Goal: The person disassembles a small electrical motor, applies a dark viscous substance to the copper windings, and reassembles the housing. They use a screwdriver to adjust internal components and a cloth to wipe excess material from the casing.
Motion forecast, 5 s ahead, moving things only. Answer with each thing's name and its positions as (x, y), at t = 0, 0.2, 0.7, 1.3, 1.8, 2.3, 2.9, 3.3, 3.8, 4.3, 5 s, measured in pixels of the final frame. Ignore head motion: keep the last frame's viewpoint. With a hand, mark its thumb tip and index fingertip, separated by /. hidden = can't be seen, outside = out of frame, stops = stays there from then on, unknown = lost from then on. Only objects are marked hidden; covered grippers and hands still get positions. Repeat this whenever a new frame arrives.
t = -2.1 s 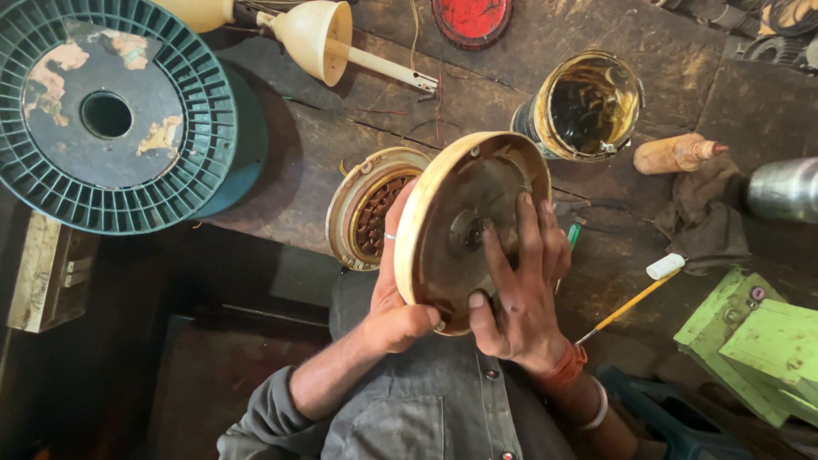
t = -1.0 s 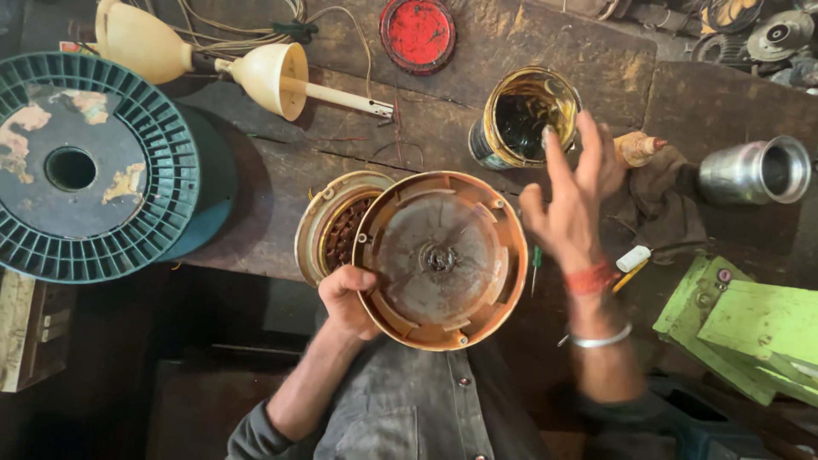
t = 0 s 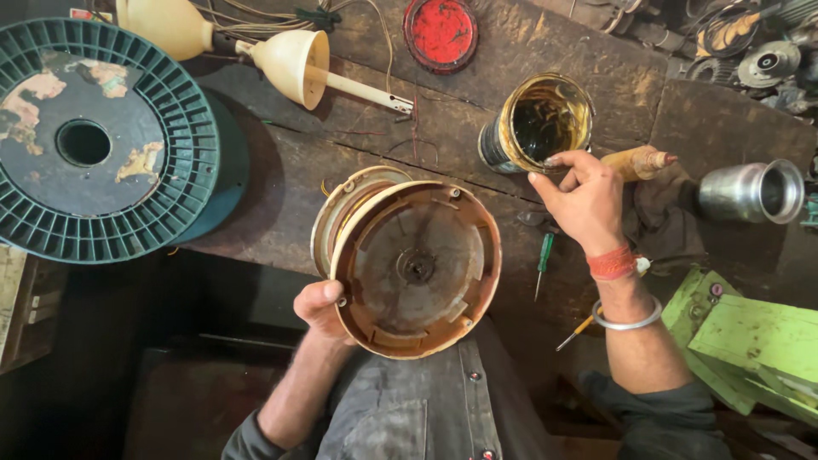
round motor cover with rusty interior: (415, 270) (413, 267) (441, 234) (445, 231) (443, 236) (432, 234) (428, 232) (432, 236) (437, 249) (453, 253) (446, 249)
left hand: (331, 288)/(371, 256) (328, 274)/(370, 251) (393, 305)/(412, 236) (420, 318)/(404, 211) (420, 325)/(406, 221) (410, 319)/(393, 216) (409, 320)/(388, 228) (407, 326)/(390, 228) (400, 324)/(392, 226) (416, 271)/(426, 216) (409, 266)/(421, 228)
right hand: (533, 175)/(552, 162) (532, 208)/(546, 178) (464, 298)/(464, 230) (450, 305)/(461, 241) (460, 291)/(465, 219) (448, 303)/(445, 245) (471, 296)/(464, 222) (484, 315)/(451, 265) (509, 305)/(486, 259) (531, 187)/(575, 167) (531, 218)/(546, 180)

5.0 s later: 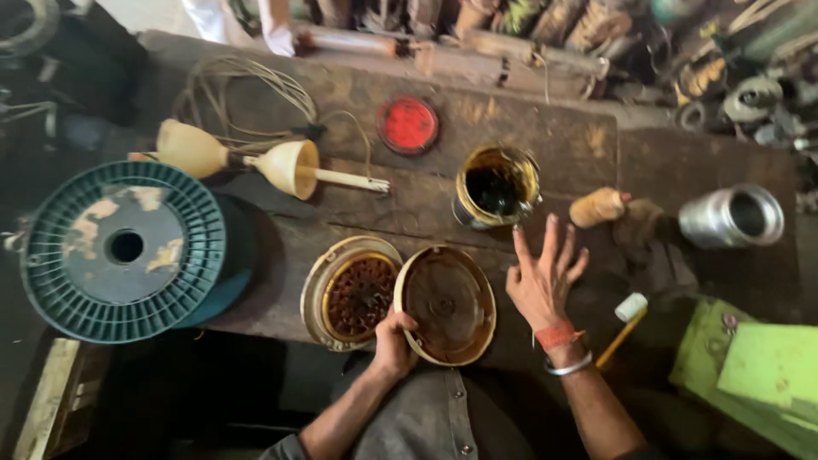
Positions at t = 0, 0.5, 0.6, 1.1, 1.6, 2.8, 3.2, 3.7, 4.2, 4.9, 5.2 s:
round motor cover with rusty interior: (445, 305) (463, 303) (466, 306) (460, 303) stops
brown cloth rag: (652, 249) (652, 249) (652, 249) (652, 249) (652, 249) (652, 249) (652, 249) (652, 249) (652, 249) (639, 226) (695, 251)
left hand: (411, 324)/(421, 289) (435, 327)/(419, 291) (442, 334)/(422, 296) (468, 272)/(413, 218) (496, 240)/(473, 181) (496, 238)/(465, 182) (496, 234)/(461, 180) (494, 229)/(459, 170) (493, 222)/(451, 167) (491, 229)/(451, 169) (504, 308)/(483, 263)
right hand: (519, 266)/(521, 230) (490, 261)/(511, 195) (489, 259)/(513, 194) (480, 266)/(508, 204) (483, 288)/(506, 221) (515, 273)/(505, 223) (527, 271)/(505, 227) (522, 298)/(499, 238) (520, 280)/(492, 227) (636, 241)/(650, 233) (684, 273)/(683, 272)

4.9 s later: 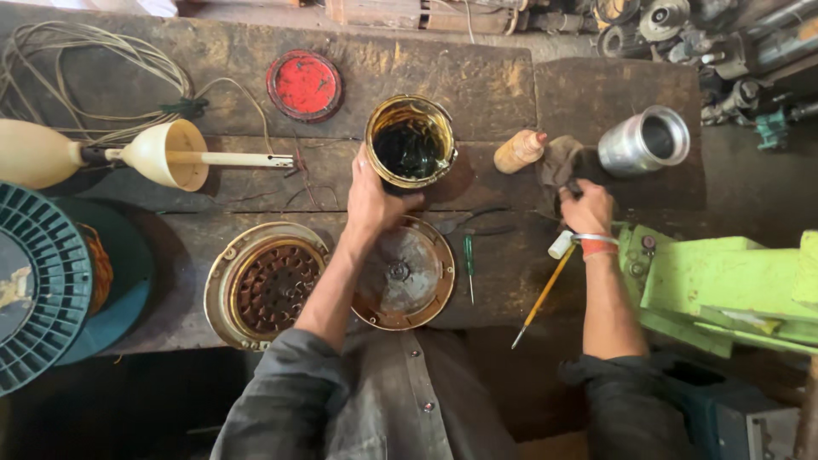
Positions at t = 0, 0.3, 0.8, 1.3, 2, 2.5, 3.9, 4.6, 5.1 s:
grease can: (410, 144) (416, 143) (416, 143) (416, 143) (416, 143) (416, 143) (410, 154) (426, 117) (371, 123)
red can lid: (304, 86) (304, 86) (304, 86) (304, 86) (304, 86) (293, 75) (416, 135) (440, 95) (388, 103)
brown cloth rag: (569, 169) (619, 189) (474, 267) (330, 307) (69, 389) (102, 392) (163, 373) (150, 409) (294, 299)
left hand: (423, 194)/(370, 134) (444, 277)/(420, 231) (454, 239)/(467, 244) (317, 305)/(331, 311) outside/(40, 400) (43, 444)/(59, 421) (125, 387)/(111, 375) outside/(99, 439) (323, 327)/(290, 295)
right hand: (567, 184)/(579, 174) (610, 212)/(610, 211) (472, 300)/(458, 283) (449, 274)/(438, 263) (337, 259)/(332, 252) (309, 102)/(264, 8) (412, 188)/(453, 113) (430, 158)/(502, 114) (485, 253)/(426, 196)

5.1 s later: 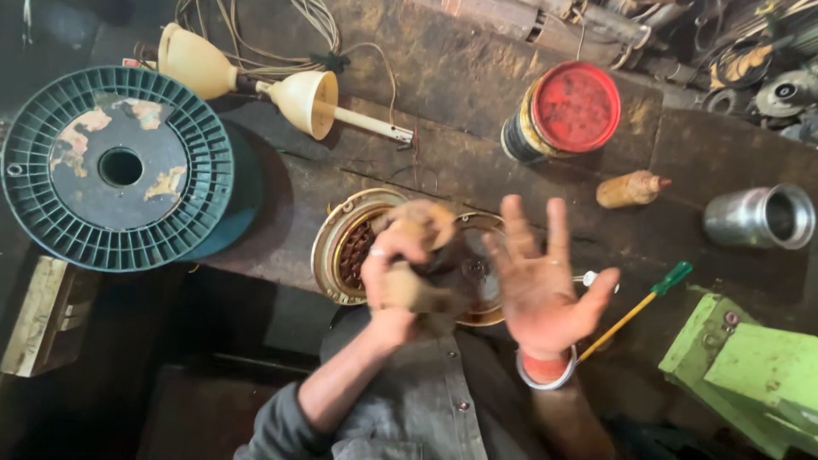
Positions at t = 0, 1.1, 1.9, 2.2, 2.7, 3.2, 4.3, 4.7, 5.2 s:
round motor cover with rusty interior: (477, 270) (477, 270) (477, 270) (477, 270) (477, 270) (477, 270) (569, 322) (622, 332) (657, 329)
motor half with copper windings: (355, 245) (355, 245) (355, 245) (355, 245) (355, 245) (355, 245) (352, 252) (338, 264) (358, 268)
brown cloth rag: (422, 271) (513, 268) (551, 312) (515, 268) (620, 344) (675, 297) (654, 249) stops
left hand: (451, 304)/(418, 267) (515, 239)/(522, 247) (566, 302)/(576, 303) (546, 260)/(554, 261) (626, 346)/(627, 319) (552, 340)/(543, 301) (347, 228)/(371, 237) (319, 244)/(349, 242) (390, 248)/(435, 239)
right hand: (605, 279)/(548, 210) (558, 349)/(478, 287) (644, 354)/(558, 282) (644, 362)/(594, 308) (580, 339)/(602, 326) (710, 323)/(710, 310) (603, 405)/(620, 383) (612, 408)/(653, 392) (642, 357)/(610, 297)

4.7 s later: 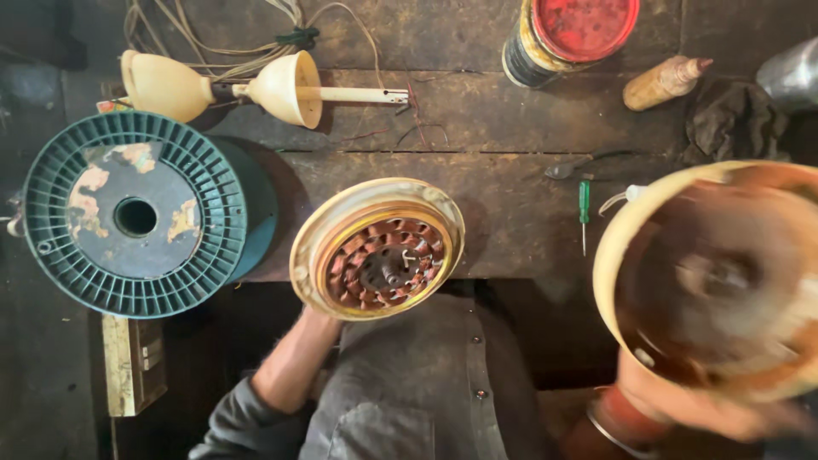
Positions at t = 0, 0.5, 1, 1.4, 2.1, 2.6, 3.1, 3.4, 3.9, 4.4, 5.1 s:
round motor cover with rusty interior: (716, 279) (807, 282) (680, 252) (692, 283) (631, 276) (580, 251) hidden hidden hidden hidden hidden
motor half with copper windings: (378, 248) (403, 265) (410, 274) (423, 271) (428, 262) (424, 259) (433, 255) (459, 253) (490, 242) (494, 245) (490, 238)
left hand: (351, 237)/(380, 227) (413, 239)/(460, 214) (407, 269)/(443, 243) (419, 243)/(465, 212) (424, 225)/(468, 185) (407, 225)/(452, 186) (404, 223)/(450, 188) (412, 219)/(446, 179) (437, 209)/(462, 167) (450, 224)/(468, 172) (446, 215)/(464, 168)
right hand: (716, 351)/(769, 320) (748, 285)/(693, 216) (711, 273)/(642, 234) (693, 279)/(625, 251) (657, 290)/(598, 274) (621, 270)/(569, 262) unknown

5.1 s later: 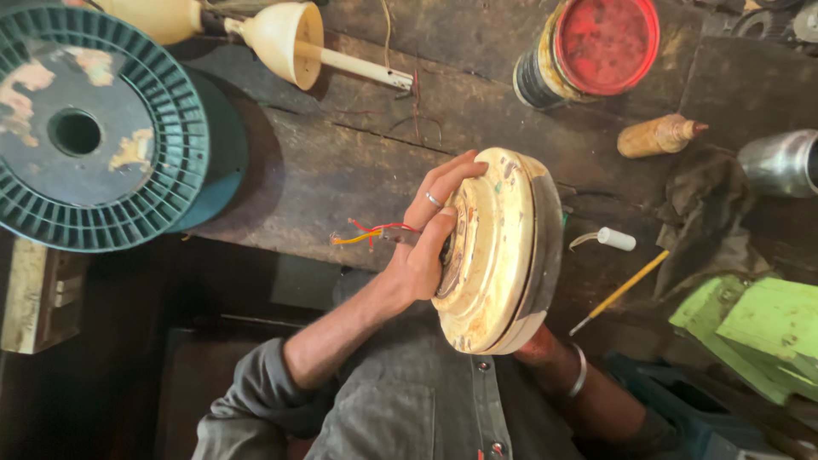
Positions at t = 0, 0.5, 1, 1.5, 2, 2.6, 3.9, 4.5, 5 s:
motor half with copper windings: (484, 250) (459, 247) (468, 242) (473, 236) (463, 240) (473, 237) (400, 235) (414, 243) (449, 261)
left hand: (445, 217)/(474, 173) (427, 222)/(453, 178) (432, 219)/(457, 174) (432, 217)/(452, 173) (423, 220)/(449, 175) (432, 219)/(459, 171) (387, 224)/(429, 190) (395, 221)/(440, 194) (418, 238)/(448, 186)

